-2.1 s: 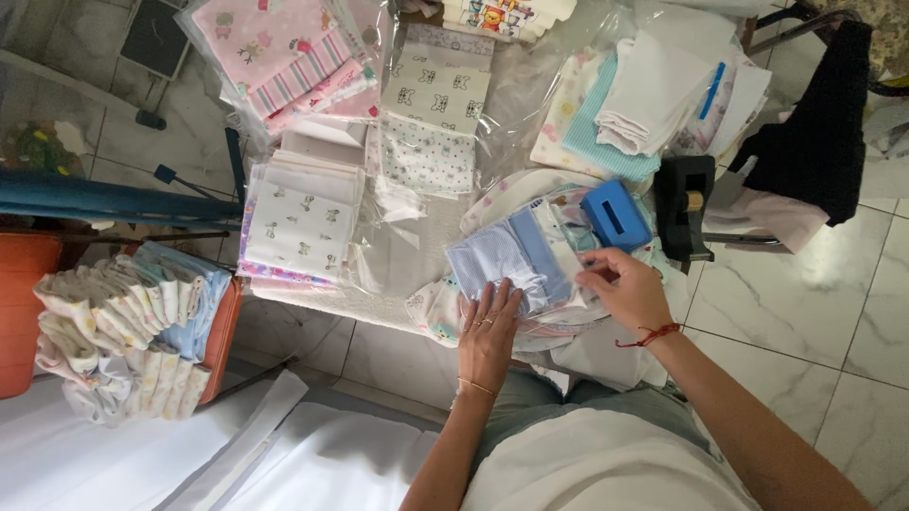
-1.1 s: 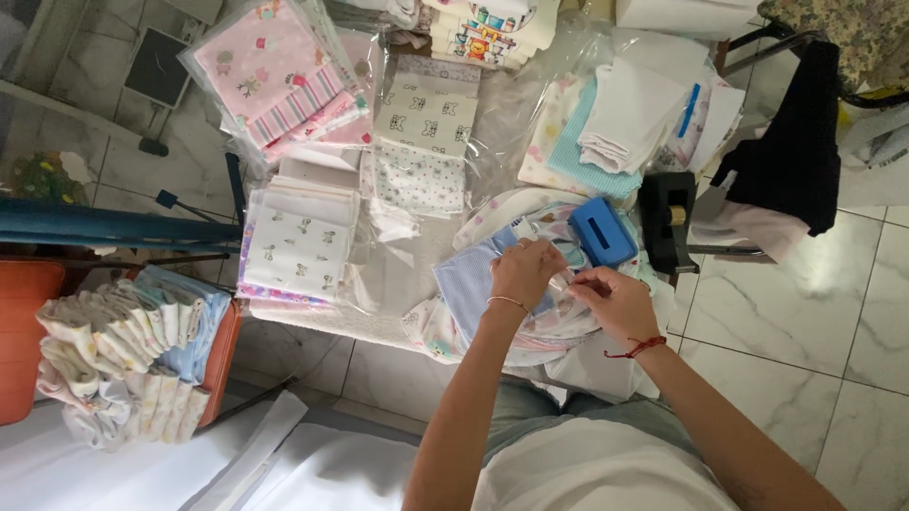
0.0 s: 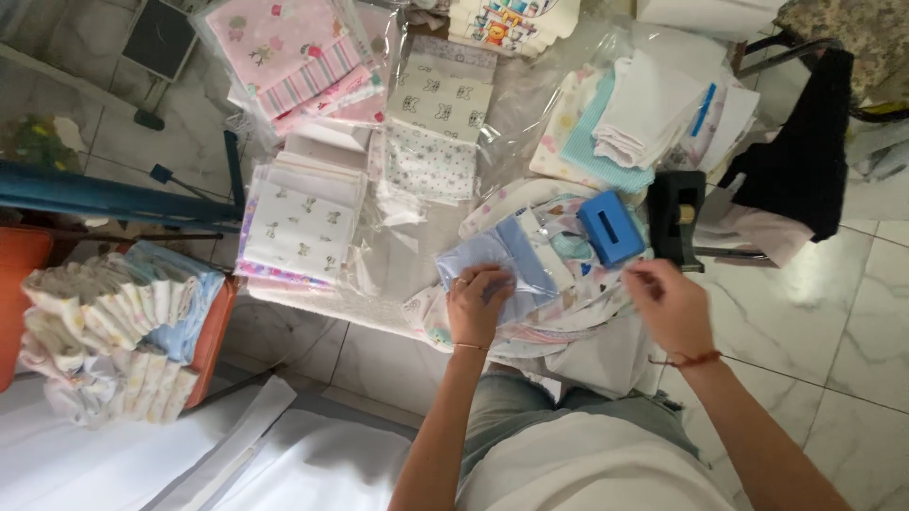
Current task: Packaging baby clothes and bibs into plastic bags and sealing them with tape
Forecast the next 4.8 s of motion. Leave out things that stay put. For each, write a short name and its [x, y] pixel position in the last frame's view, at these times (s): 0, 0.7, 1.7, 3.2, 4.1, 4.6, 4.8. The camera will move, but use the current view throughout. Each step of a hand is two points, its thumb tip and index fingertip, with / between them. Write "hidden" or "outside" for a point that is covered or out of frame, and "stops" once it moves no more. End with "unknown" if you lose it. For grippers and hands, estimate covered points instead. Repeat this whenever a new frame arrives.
bagged blue and navy-print cloths: [500, 264] [506, 267] [503, 265] [484, 270] [479, 273] [487, 278] [488, 276]
left hand: [511, 287]/[507, 280] [513, 288]/[509, 279] [512, 290]/[508, 281] [528, 321]/[489, 288] [536, 323]/[500, 282] [531, 322]/[508, 281] [536, 325]/[509, 281]
right hand: [627, 277]/[633, 270] [705, 257]/[698, 260] [683, 278]/[680, 291] [516, 297]/[499, 243] [492, 285]/[476, 281] [509, 284]/[480, 262] [504, 263]/[489, 221]

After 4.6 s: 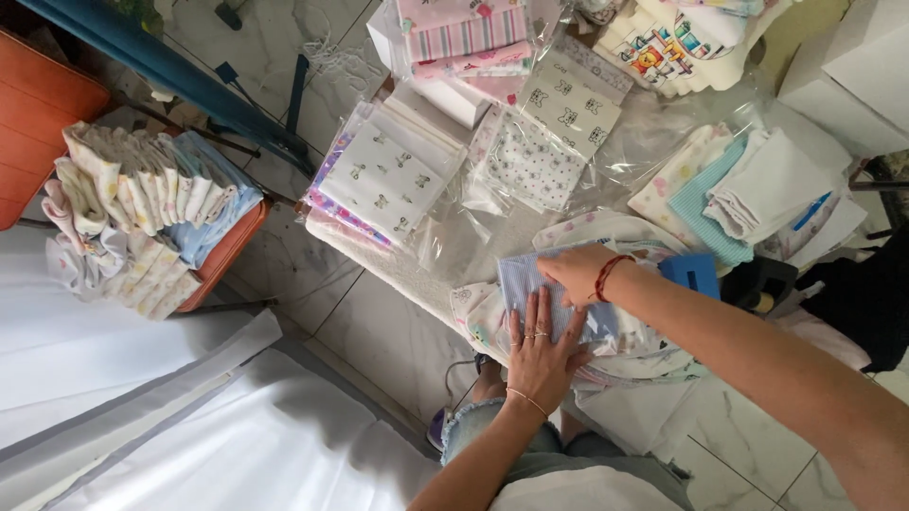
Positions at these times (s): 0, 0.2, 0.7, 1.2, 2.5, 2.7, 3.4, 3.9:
bagged blue and navy-print cloths: [554, 295] [555, 294] [563, 291] hidden [612, 346] [610, 345] [607, 350] [598, 362]
blue hole punch: [690, 277] [690, 277] [694, 291] [750, 320] [694, 315] [690, 318] [689, 326] [703, 288]
left hand: [591, 355]/[584, 307] [595, 359]/[585, 308] [580, 348]/[571, 348] [630, 365]/[616, 360] [651, 300]/[649, 287] [649, 302]/[647, 288] [651, 310]/[651, 298] [621, 308]/[615, 313]
right hand: [569, 308]/[546, 276] [569, 286]/[568, 240] [689, 306]/[724, 305] [787, 348]/[803, 297] [701, 329]/[692, 280] [694, 327]/[690, 284] [693, 323]/[693, 296] [713, 285]/[726, 267]

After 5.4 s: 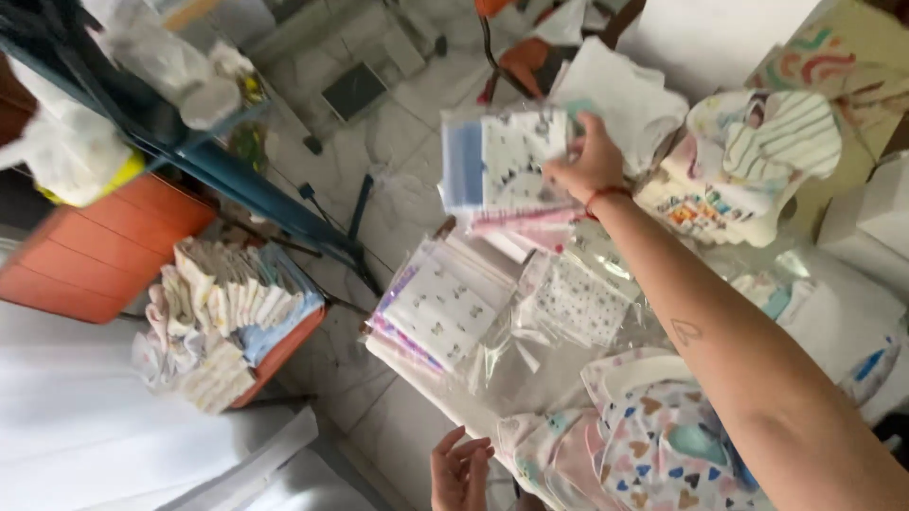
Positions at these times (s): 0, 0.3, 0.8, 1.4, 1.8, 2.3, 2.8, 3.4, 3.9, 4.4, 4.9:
bagged blue and navy-print cloths: [508, 160] [510, 160] [499, 176] stops
bagged cream bear-print cloths: [596, 248] [596, 248] [596, 248] [613, 245] [701, 402] [672, 381] [650, 419] [647, 433] [648, 430] [642, 427] [639, 429]
left hand: [478, 451]/[466, 432] [512, 432]/[507, 411] [538, 348]/[542, 338] [622, 284]/[645, 278] [771, 505]/[775, 489] [628, 452]/[624, 428] [600, 509]/outside [586, 477]/[565, 474] [638, 471]/[638, 447] stops
right hand: [548, 168]/[576, 116] [561, 161]/[574, 112] [676, 336]/[674, 318] [699, 495]/[679, 488] [726, 465]/[755, 413] [779, 462]/[763, 446] outside [718, 499]/outside [717, 482]/[721, 497] outside outside

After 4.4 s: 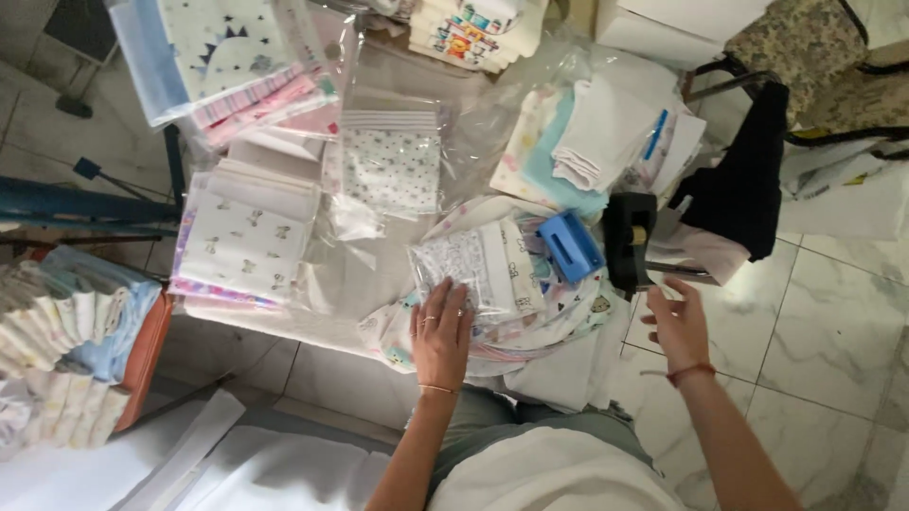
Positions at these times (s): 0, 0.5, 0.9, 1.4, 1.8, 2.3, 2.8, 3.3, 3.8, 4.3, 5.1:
blue hole punch: [571, 246] [571, 246] [571, 246] [571, 246] [571, 246] [571, 246] [571, 246] [571, 246] [566, 243] [538, 278] [547, 297]
bagged cream bear-print cloths: [476, 273] [481, 274] [478, 277] [454, 264] [458, 278] [450, 277] [453, 287] [511, 372] [506, 346] [507, 344] [503, 360]
left hand: [470, 312]/[463, 288] [472, 313]/[466, 288] [470, 315]/[466, 291] [469, 310]/[460, 286] [465, 308]/[454, 287] [474, 330]/[468, 316] [462, 342]/[459, 340] [475, 319]/[481, 294] [490, 289]/[491, 282] [498, 288]/[496, 279] [510, 297]/[505, 287]
right hand: [653, 288]/[667, 282] [660, 294]/[657, 304] [627, 316]/[636, 325] [478, 299]/[453, 316] [480, 288]/[458, 261] [503, 297]/[496, 287] [520, 323]/[509, 312] [580, 308]/[582, 304] [565, 248]/[583, 239] [539, 294]/[522, 249] [538, 298]/[534, 275]

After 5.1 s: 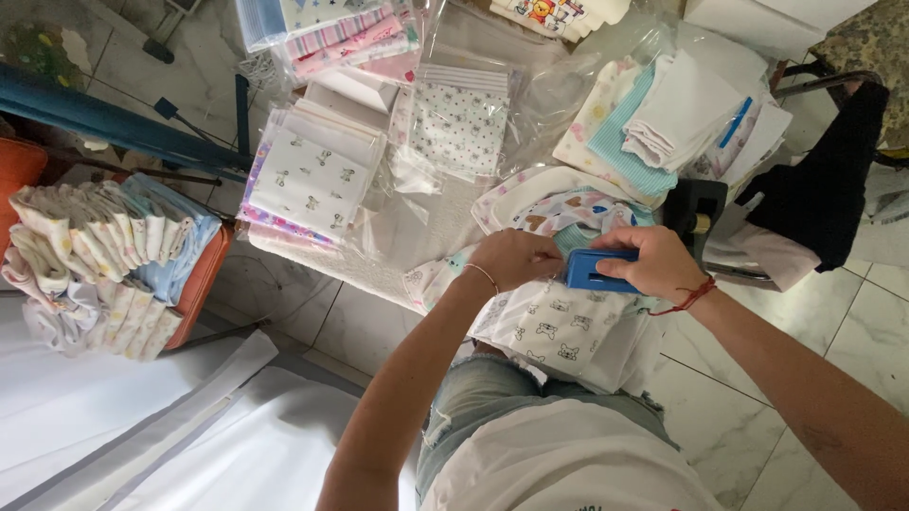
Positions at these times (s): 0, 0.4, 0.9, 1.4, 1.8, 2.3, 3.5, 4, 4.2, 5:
blue hole punch: [602, 270] [632, 233] [624, 222] stops
bagged cream bear-print cloths: [547, 326] [553, 316] [537, 302] [380, 30] outside outside stops
bagged white star-print cloths: [457, 121] [457, 121] [457, 121] [457, 121] [457, 121] [457, 121] [507, 239] [522, 218] [536, 249] [533, 263]
left hand: [563, 266]/[558, 257] [554, 263]/[551, 257] [539, 270]/[551, 271] [231, 211]/[215, 202] [357, 312]/[341, 298] [369, 220]/[370, 206] [517, 323]/[494, 252] [476, 282]/[466, 284] [500, 324]/[499, 323] [486, 315]/[483, 325]
right hand: [593, 268]/[591, 246] [634, 228]/[640, 200] [710, 271]/[594, 257] [410, 22]/[426, 40] outside outside [554, 200]/[551, 186] [594, 257]/[582, 252] [592, 309]/[579, 303] [600, 290]/[596, 300]

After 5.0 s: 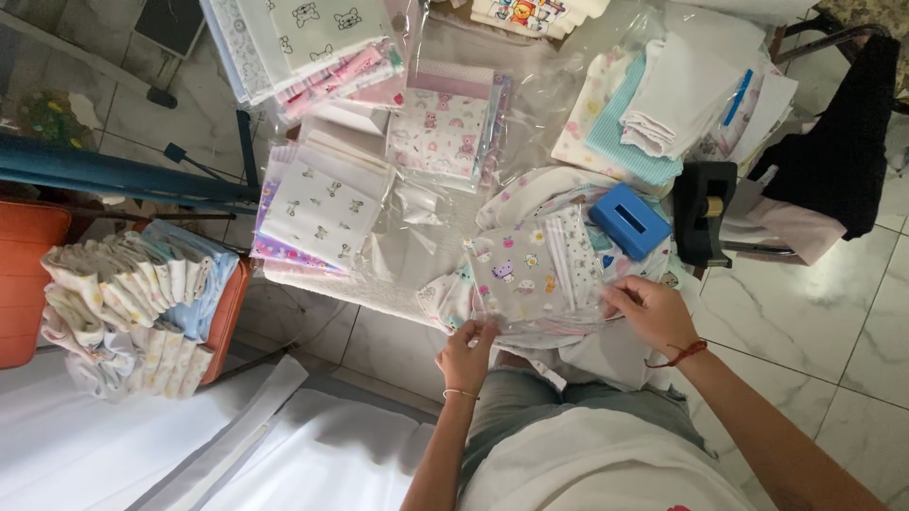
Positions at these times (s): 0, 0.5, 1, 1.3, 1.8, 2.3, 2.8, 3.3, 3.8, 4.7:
bagged white star-print cloths: [535, 270] [542, 291] [549, 287] [543, 289] [540, 295] [542, 289] [509, 269] [507, 274] [506, 275] [517, 267]
left hand: [495, 326]/[494, 336] [481, 337]/[479, 345] [515, 239]/[501, 226] [485, 262]/[482, 243] [496, 266]/[489, 248] [499, 248]/[498, 238] [636, 281]/[607, 268] [641, 296]/[618, 295] [614, 291]/[617, 289] [604, 285]/[607, 269]
right hand: [605, 290]/[603, 300] [638, 310]/[626, 322] [638, 214]/[636, 230] [606, 266]/[614, 249] [596, 274]/[607, 265] [618, 259]/[625, 239] [636, 299]/[649, 291] [632, 324]/[630, 315] [620, 301]/[625, 279] [559, 253]/[545, 225]

